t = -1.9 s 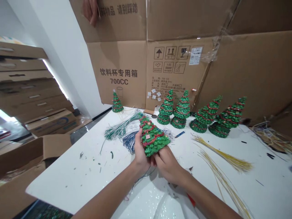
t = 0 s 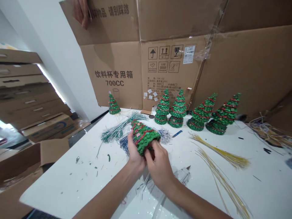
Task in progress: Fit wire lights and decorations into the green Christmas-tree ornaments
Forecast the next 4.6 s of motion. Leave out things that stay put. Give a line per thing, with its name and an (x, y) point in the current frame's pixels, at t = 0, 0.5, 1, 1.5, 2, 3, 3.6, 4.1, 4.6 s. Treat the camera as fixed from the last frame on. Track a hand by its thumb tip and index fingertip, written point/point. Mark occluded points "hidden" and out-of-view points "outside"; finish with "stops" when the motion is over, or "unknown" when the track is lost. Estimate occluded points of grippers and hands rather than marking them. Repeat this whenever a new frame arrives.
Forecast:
green Christmas-tree ornament with star and wires: (143, 136) (147, 137) (147, 138) (148, 138) (147, 138) (147, 137) (142, 133) (168, 110) (196, 88)
right hand: (148, 149)/(144, 150) (147, 150)/(144, 147) (145, 151)/(139, 140) (147, 151)/(139, 141) (146, 152)/(141, 138) unknown

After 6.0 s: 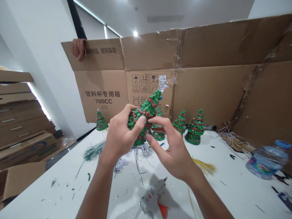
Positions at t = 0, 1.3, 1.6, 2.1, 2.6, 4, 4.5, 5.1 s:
green Christmas-tree ornament with star and wires: (145, 119) (156, 126) (160, 126) (165, 121) (167, 121) (164, 124) stops
left hand: (144, 116)/(141, 115) (149, 115)/(154, 120) (152, 114)/(153, 117) (156, 122)/(157, 116) (161, 127)/(168, 118) (164, 130)/(164, 119) (164, 129)/(165, 119) (164, 130)/(164, 117)
right hand: (149, 136)/(147, 122) (158, 129)/(161, 110) (162, 127)/(163, 110) (165, 121)/(170, 107) (169, 120)/(173, 107) (168, 121)/(169, 110) stops

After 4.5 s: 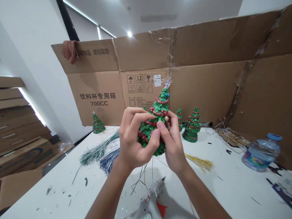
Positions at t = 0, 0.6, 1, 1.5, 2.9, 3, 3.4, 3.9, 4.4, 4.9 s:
left hand: (157, 129)/(157, 120) (157, 130)/(155, 118) (155, 128)/(151, 115) (151, 122)/(148, 115) (145, 116)/(136, 112) (144, 115)/(135, 112) (139, 115)/(129, 111) (142, 117)/(133, 110) (146, 116)/(138, 114) (144, 115)/(137, 115)
right hand: (159, 121)/(161, 111) (160, 121)/(162, 110) (160, 119)/(163, 108) stops

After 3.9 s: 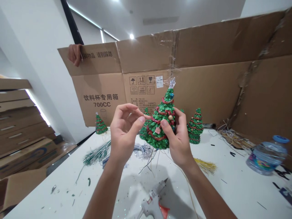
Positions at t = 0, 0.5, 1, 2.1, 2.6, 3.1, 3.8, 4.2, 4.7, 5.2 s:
left hand: (146, 118)/(137, 111) (149, 117)/(141, 114) (147, 116)/(141, 116) (141, 110)/(141, 113) (139, 111)/(138, 110) (134, 113)/(132, 115) (132, 114)/(129, 114) (132, 113)/(126, 112) (133, 112)/(126, 112) (135, 112)/(127, 112)

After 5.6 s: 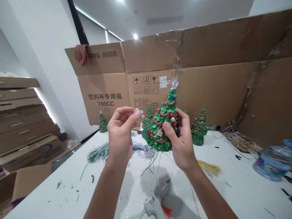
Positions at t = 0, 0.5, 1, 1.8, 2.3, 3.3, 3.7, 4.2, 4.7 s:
green Christmas-tree ornament with star and wires: (165, 122) (165, 122) (165, 123) (171, 121) (179, 118) (180, 116) (180, 116) (185, 115) (179, 117)
left hand: (143, 112)/(133, 111) (145, 113)/(134, 111) (147, 114)/(136, 108) (137, 106)/(138, 115) (127, 103)/(129, 116) (96, 105)/(108, 109) (140, 114)/(139, 132) (104, 105)/(113, 111) (123, 106)/(121, 124)
right hand: (164, 123)/(171, 110) (164, 123)/(171, 110) (164, 123)/(171, 110) (174, 119)/(178, 107) (182, 115)/(187, 105) (182, 115)/(187, 105) (182, 116)/(187, 105) (188, 114)/(194, 104) (182, 115)/(187, 105)

